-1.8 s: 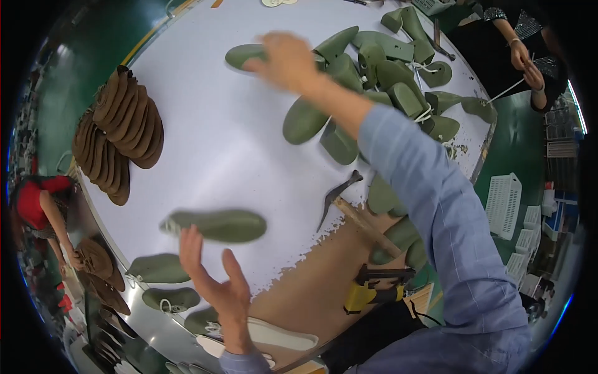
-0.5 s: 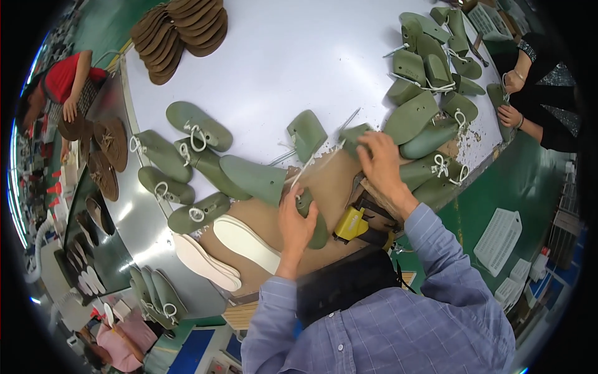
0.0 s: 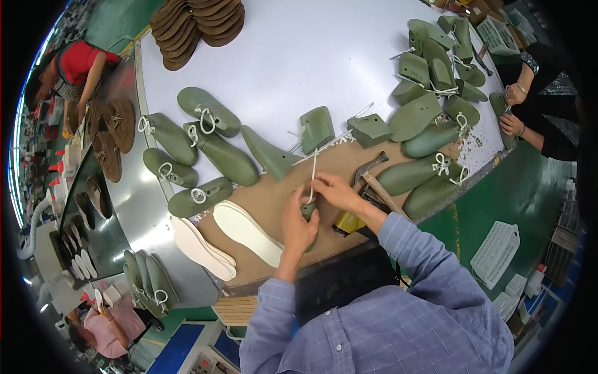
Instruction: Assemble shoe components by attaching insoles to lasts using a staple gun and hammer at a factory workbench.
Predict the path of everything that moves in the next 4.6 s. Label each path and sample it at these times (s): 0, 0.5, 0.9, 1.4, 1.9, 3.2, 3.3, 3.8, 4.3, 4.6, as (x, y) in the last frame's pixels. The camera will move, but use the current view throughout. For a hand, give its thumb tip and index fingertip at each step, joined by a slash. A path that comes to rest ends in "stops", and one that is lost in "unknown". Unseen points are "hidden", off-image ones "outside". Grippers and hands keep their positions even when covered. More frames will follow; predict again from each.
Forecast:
green shoe last with white cord: (271, 155) (283, 170) (259, 203) (278, 213) (269, 221) (283, 208) stops
blue-green shoe last with white cord: (308, 211) (346, 166) (328, 150) (330, 145) stops
left hand: (315, 212)/(300, 189) (260, 191)/(269, 173) (282, 226)/(285, 211) (296, 205)/(290, 195) (312, 208)/(296, 187) (302, 208)/(289, 194) stops
right hand: (313, 185)/(311, 180) (338, 165)/(332, 156) (328, 125)/(322, 116) (303, 192)/(309, 179) (297, 206)/(287, 189) (325, 192)/(332, 191) (326, 192)/(332, 192) (327, 174)/(329, 170) (319, 188)/(315, 179) (323, 188)/(316, 180)

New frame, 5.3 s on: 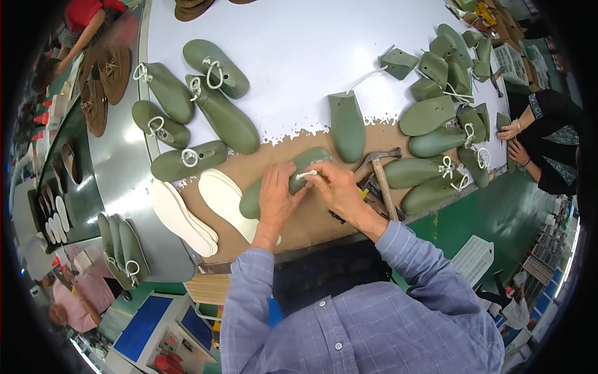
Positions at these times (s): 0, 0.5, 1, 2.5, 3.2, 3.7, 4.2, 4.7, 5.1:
green shoe last with white cord: (284, 182) (286, 182) (287, 181) (288, 181) (286, 182) (284, 183) (286, 182) (290, 207) (292, 215)
wooden-handled hammer: (381, 178) (381, 178) (381, 178) (399, 177) (356, 179) (360, 167) (368, 166) (371, 181) (358, 187)
left hand: (305, 187)/(294, 168) (305, 186)/(293, 168) (305, 184)/(292, 168) (305, 185)/(293, 169) (303, 189)/(292, 169) (302, 190)/(292, 167) (297, 190)/(292, 163) (271, 186)/(304, 188) (274, 198)/(304, 195)
right hand: (313, 178)/(309, 171) (326, 178)/(331, 163) (321, 182)/(321, 175) (396, 195)/(400, 168) (367, 202)/(369, 175) (372, 199)/(377, 171) (364, 194)/(369, 166) (368, 215)/(372, 188) (355, 219)/(361, 191)

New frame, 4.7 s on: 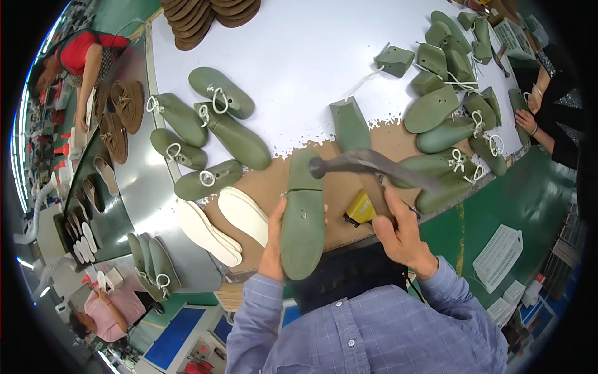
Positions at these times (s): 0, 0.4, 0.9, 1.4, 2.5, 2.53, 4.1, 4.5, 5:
green shoe last with white cord: (303, 215) (306, 223) (305, 220) (285, 232) (296, 181) (297, 181) (256, 189) stops
blue-green shoe last with white cord: (351, 129) (351, 129) (351, 129) (351, 129) (351, 129) (351, 129) (298, 179) (298, 199) (302, 213)
wooden-handled hammer: (370, 185) (361, 191) (420, 170) (387, 157) (370, 166) (368, 165) (390, 118) stops
left hand: (284, 197)/(316, 197) (289, 207)/(318, 203) (282, 209)/(312, 203) (263, 223)/(293, 213) (312, 187)/(293, 167) (314, 187)/(295, 167) (330, 169)/(320, 156) (343, 195)/(334, 186) (339, 195)/(329, 182)
right hand: (374, 218)/(377, 190) (363, 222)/(366, 195) (379, 214)/(390, 193) (374, 217)/(375, 181) (374, 202)/(378, 171) (372, 201)/(375, 170) (310, 122)/(315, 121) (281, 156)/(266, 146) (329, 127)/(323, 114)

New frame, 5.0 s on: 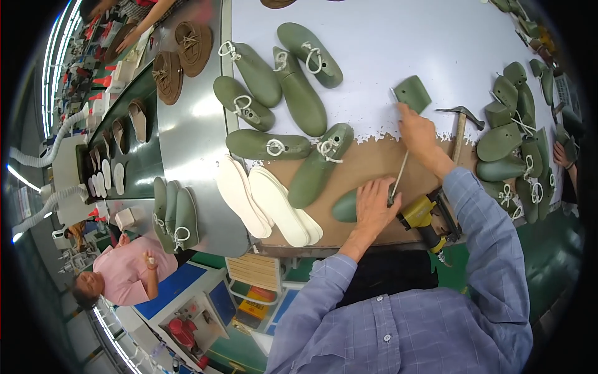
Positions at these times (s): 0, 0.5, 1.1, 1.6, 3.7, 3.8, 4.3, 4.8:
blue-green shoe last with white cord: (360, 203) (363, 204) (368, 200) (377, 202) (382, 196) (382, 196) (375, 200) (372, 199)
left hand: (397, 195)/(392, 179) (389, 198)/(385, 183) (414, 177)/(406, 157) (394, 196)/(391, 178) (390, 198)/(386, 181) stops
right hand: (401, 126)/(400, 112) (420, 133)/(421, 126) (430, 131)/(437, 130) (418, 136)/(425, 119) (415, 191)/(415, 189) (413, 192)/(413, 189) (400, 195)/(400, 189) (398, 192)/(398, 188)

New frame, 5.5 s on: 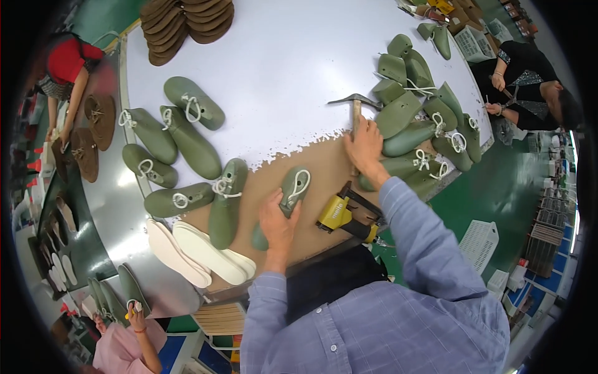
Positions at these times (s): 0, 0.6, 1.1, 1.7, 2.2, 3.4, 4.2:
blue-green shoe last with white cord: (282, 207) (279, 207) (245, 217) (247, 217) (248, 214) (245, 227) (245, 227)
wooden-handled hammer: (356, 126) (325, 190) (369, 135) stops
green shoe last with white cord: (418, 71) (418, 71) (418, 71) (415, 67) (414, 38) (374, 91) (264, 158)
left hand: (298, 207)/(282, 196) (296, 206)/(279, 195) (250, 222)/(232, 216) (250, 222)/(233, 215) (252, 221)/(233, 213) (401, 165)/(395, 155) (294, 211)/(245, 183)
right hand: (344, 132)/(356, 114) (338, 219)/(326, 194) (374, 103)/(378, 104) (409, 80)/(412, 84) (450, 48)/(448, 63) (386, 60)/(383, 62) (270, 188)/(263, 185)

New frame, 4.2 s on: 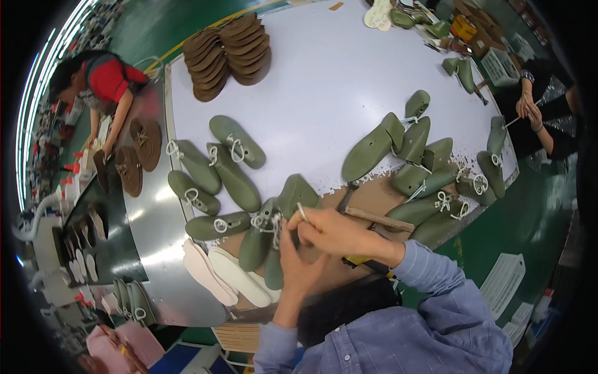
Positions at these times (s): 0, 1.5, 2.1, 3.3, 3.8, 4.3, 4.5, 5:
green shoe last with white cord: (299, 201) (319, 197) (333, 208) (337, 209) (333, 215) (331, 216) (329, 217) (324, 221)
left hand: (323, 245)/(282, 219) (349, 202)/(314, 180) (378, 219)/(361, 181) (361, 211)/(354, 199) (349, 217)/(339, 202) stops
right hand: (302, 226)/(297, 222) (335, 181)/(339, 176) (356, 205)/(370, 186) (371, 199)/(369, 193) (366, 201)/(368, 198) (354, 196)/(356, 192) (358, 187)/(359, 186) (348, 209)/(347, 204)

